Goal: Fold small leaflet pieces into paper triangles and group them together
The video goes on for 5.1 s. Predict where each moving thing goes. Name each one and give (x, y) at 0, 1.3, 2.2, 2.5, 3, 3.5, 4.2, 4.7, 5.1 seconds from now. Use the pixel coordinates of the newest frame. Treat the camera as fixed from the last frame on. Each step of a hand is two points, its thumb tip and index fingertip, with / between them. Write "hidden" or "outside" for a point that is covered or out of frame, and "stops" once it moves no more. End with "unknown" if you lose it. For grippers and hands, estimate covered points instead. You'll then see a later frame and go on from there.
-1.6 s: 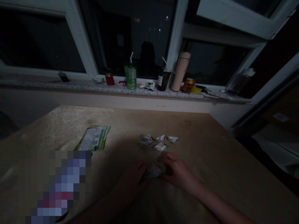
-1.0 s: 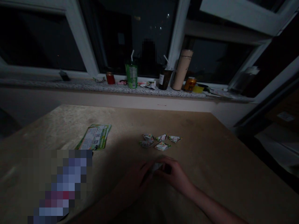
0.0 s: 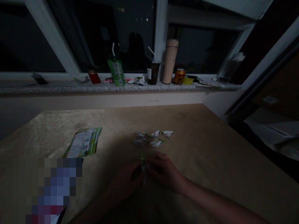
small green and white leaflet piece: (143, 170) (149, 172) (148, 171) (149, 170) (151, 170) (150, 168) (151, 170) (152, 174) (153, 180)
left hand: (145, 173)/(148, 164) (143, 173)/(149, 162) (139, 181)/(155, 170) (138, 179)/(154, 166) (143, 176)/(147, 160) (146, 172)/(152, 168) (148, 172)/(150, 179) (147, 173)/(149, 184) (149, 176)/(147, 192)
right hand: (149, 171)/(144, 163) (156, 171)/(148, 160) (156, 181)/(149, 180) (154, 179)/(149, 172) (152, 182)/(151, 166) (150, 178)/(152, 168) (148, 181)/(150, 179) (148, 184)/(150, 184) (152, 170)/(154, 175)

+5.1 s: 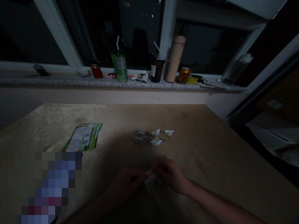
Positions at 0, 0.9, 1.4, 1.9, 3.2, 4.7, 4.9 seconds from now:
small green and white leaflet piece: (152, 179) (150, 172) (151, 173) (150, 168) (151, 173) (147, 170) (148, 170)
left hand: (148, 175)/(145, 190) (151, 181)/(148, 191) (151, 181)/(149, 195) (150, 173)/(150, 190) (142, 168)/(144, 173) (144, 176)/(147, 172) (144, 172)/(146, 173)
right hand: (152, 169)/(153, 173) (153, 164)/(155, 170) (153, 162)/(154, 173) (152, 166)/(153, 173) (147, 184)/(153, 193) (151, 181)/(153, 177) (151, 179)/(152, 176)

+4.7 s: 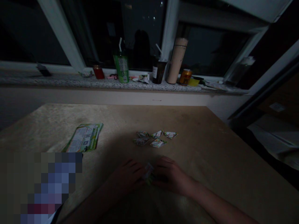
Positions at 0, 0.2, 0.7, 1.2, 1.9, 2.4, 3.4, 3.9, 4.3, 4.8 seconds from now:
left hand: (145, 178)/(148, 174) (145, 174)/(147, 175) (143, 173)/(144, 171) (143, 169)/(145, 170) (157, 210)/(151, 181) (157, 215)/(153, 178) (154, 215)/(153, 173) (156, 216)/(155, 174) (158, 216)/(154, 175) (154, 213)/(155, 173)
right hand: (152, 183)/(154, 180) (152, 182)/(153, 179) (152, 182)/(154, 174) (153, 167)/(153, 168) (152, 167)/(153, 168) (153, 168)/(152, 168) (153, 168)/(152, 170) (158, 171)/(161, 173) (157, 174)/(159, 172) (157, 174)/(158, 170)

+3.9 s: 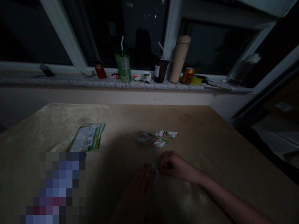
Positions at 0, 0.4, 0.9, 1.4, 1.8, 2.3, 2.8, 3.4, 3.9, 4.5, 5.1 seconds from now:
small green and white leaflet piece: (155, 171) (154, 170) (155, 169) (155, 172) (154, 172) (153, 174) (151, 173) (149, 174) (150, 175) (155, 175) (154, 175)
left hand: (159, 217)/(158, 174) (161, 216)/(157, 175) (157, 213)/(158, 173) (152, 214)/(158, 175) (157, 210)/(155, 175) (157, 209)/(150, 174) (153, 207)/(146, 174) (149, 192)/(149, 175) (142, 181)/(149, 167) (146, 194)/(152, 171) (144, 182)/(152, 175)
right hand: (161, 171)/(163, 173) (159, 174)/(162, 172) (160, 174)/(161, 170) (160, 173)/(160, 171) (160, 172)/(162, 171) (161, 187)/(156, 173) (161, 184)/(155, 172) (152, 191)/(152, 178) (152, 188)/(147, 171) (156, 182)/(151, 170) (157, 178)/(150, 169)

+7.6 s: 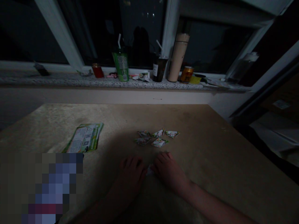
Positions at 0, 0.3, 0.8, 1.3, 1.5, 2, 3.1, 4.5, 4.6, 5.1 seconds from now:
left hand: (142, 169)/(145, 168) (142, 168)/(144, 168) (154, 205)/(157, 181) (151, 205)/(156, 180) (151, 205)/(156, 180) (153, 206)/(155, 175) (157, 212)/(157, 173) (156, 214)/(153, 175) (157, 217)/(153, 175) (160, 211)/(149, 176)
right hand: (152, 166)/(155, 166) (155, 166)/(155, 168) (152, 166)/(155, 166) (154, 165)/(155, 167) (155, 165)/(155, 168) (155, 166)/(155, 167) (162, 177)/(155, 172) (158, 192)/(152, 175) (158, 189)/(152, 174) (154, 186)/(148, 174)

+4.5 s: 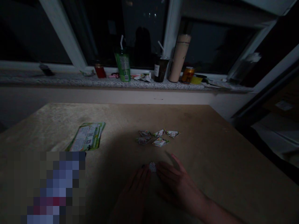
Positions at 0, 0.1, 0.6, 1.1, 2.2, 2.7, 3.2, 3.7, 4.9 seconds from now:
left hand: (156, 212)/(154, 174) (157, 215)/(153, 174) (160, 209)/(150, 175) (153, 208)/(147, 177) (144, 180)/(146, 163) (152, 176)/(153, 161) (151, 175)/(153, 162) (151, 175)/(151, 165) (146, 168)/(146, 158)
right hand: (158, 191)/(153, 174) (159, 188)/(153, 173) (155, 185)/(149, 172) (156, 183)/(149, 172) (152, 167)/(149, 164) (150, 168)/(149, 168) (149, 170)/(150, 165) (150, 172)/(148, 167) (153, 171)/(147, 166)

